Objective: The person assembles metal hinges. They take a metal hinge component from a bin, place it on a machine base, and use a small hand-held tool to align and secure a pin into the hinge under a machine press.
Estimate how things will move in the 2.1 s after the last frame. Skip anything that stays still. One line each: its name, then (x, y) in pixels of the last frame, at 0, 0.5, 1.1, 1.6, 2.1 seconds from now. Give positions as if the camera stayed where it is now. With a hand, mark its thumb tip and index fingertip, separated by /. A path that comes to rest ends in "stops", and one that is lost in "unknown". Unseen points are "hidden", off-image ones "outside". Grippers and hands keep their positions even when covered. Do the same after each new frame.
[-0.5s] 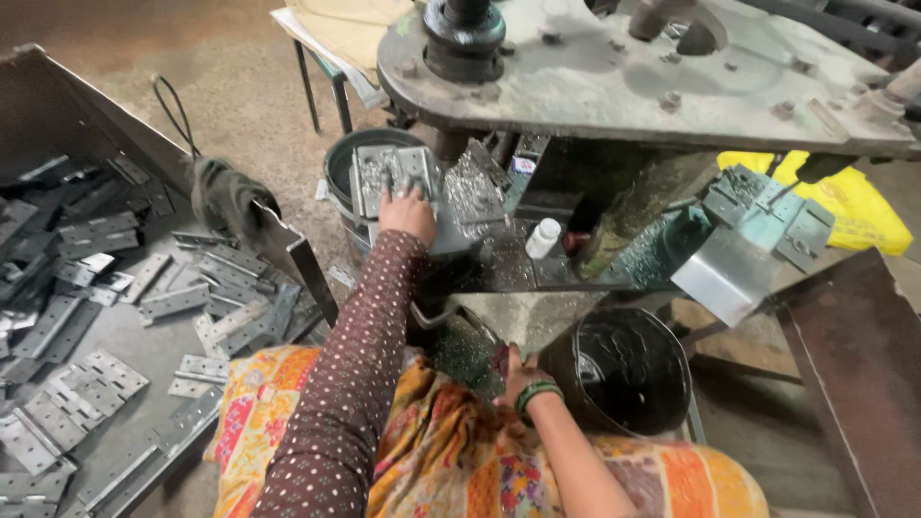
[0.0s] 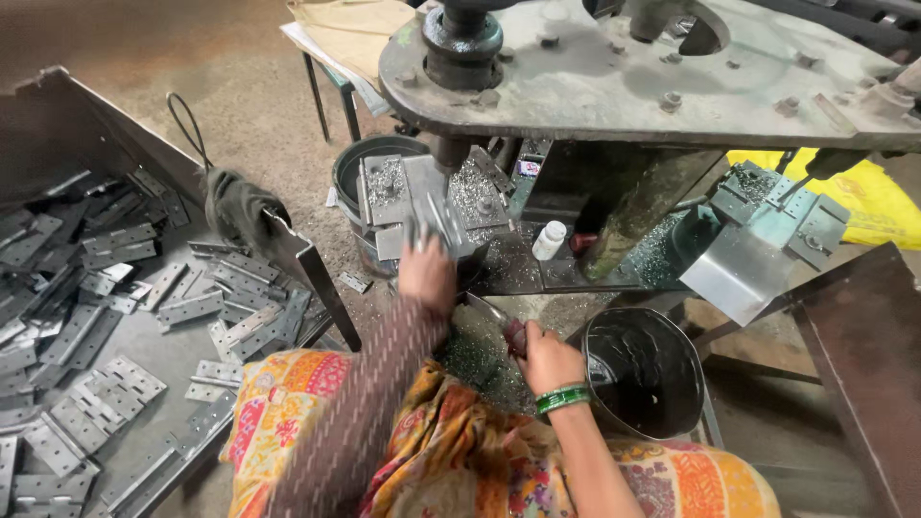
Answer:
steel hinge: (439, 224) (437, 209) (446, 233) (430, 210) (425, 212)
metal lever with maroon handle: (505, 327) (507, 325) (505, 322) (499, 345) (498, 350)
left hand: (434, 272)/(446, 246) (453, 221)/(446, 212) (454, 261)/(436, 237) (435, 241)/(427, 234) (432, 225)/(427, 229)
right hand: (517, 356)/(533, 331) (517, 350)/(535, 332) (519, 356)/(534, 332) (504, 396)/(526, 335) (498, 400)/(522, 342)

